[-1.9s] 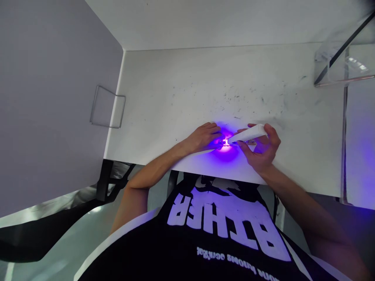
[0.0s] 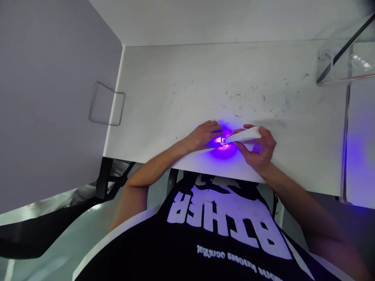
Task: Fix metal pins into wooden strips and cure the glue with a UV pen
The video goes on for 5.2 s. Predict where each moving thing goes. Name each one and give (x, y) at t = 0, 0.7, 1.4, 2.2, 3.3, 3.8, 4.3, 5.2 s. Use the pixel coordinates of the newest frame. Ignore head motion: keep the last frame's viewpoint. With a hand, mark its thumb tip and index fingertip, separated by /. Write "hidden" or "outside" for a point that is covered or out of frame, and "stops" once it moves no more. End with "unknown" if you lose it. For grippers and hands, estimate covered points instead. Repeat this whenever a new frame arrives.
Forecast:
white UV pen: (244, 136) (244, 137) (247, 134) (304, 134) (288, 139) stops
left hand: (226, 145)/(225, 138) (225, 145)/(225, 138) (225, 144)/(224, 138) (224, 141)/(223, 135) stops
right hand: (232, 146)/(259, 132) (232, 147)/(260, 133) (234, 146)/(264, 131) (281, 142)/(344, 131) (261, 149)/(313, 136) (262, 148)/(321, 138) unknown

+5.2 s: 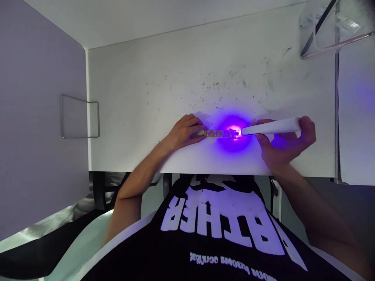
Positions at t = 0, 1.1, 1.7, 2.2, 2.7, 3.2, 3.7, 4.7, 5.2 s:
right hand: (247, 142)/(299, 125) (249, 139)/(295, 123) stops

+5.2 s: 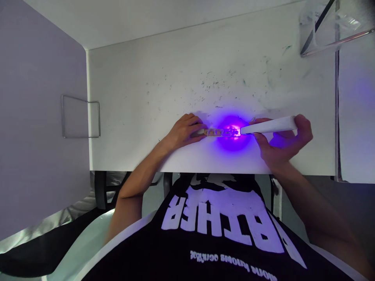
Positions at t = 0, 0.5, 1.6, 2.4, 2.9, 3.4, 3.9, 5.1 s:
white UV pen: (268, 126) (269, 126) (269, 126) (268, 127) (266, 129) (271, 125) (257, 125) (256, 124)
right hand: (247, 138)/(293, 122) (247, 139)/(292, 123) (248, 139)/(294, 122) (246, 140)/(290, 124) (246, 142)/(289, 125) (249, 137)/(301, 112) (240, 140)/(282, 121) (239, 139)/(280, 119)

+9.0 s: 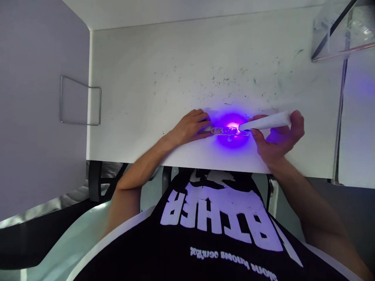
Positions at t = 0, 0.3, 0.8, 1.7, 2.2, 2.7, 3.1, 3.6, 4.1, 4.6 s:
white UV pen: (265, 122) (265, 122) (265, 122) (265, 122) (266, 122) (274, 115) (265, 122) (256, 123) stops
right hand: (246, 135)/(292, 117) (246, 135)/(292, 118) (246, 134)/(294, 117) (245, 135)/(287, 118) (246, 135)/(293, 118) (255, 128)/(307, 101) (245, 138)/(293, 114) (237, 140)/(283, 119) (238, 138)/(288, 114) (236, 139)/(284, 114)

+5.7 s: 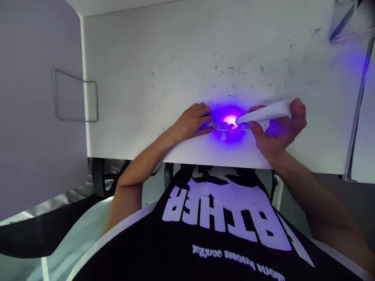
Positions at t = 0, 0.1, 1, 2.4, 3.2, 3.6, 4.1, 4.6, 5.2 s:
white UV pen: (264, 114) (263, 114) (263, 115) (263, 114) (262, 115) (262, 114) (254, 116) stops
right hand: (240, 134)/(285, 107) (240, 135)/(285, 111) (241, 134)/(294, 106) (241, 133)/(295, 107) (241, 133)/(293, 106) (243, 136)/(300, 101) (234, 135)/(287, 109) (236, 127)/(286, 99) (234, 132)/(282, 106)

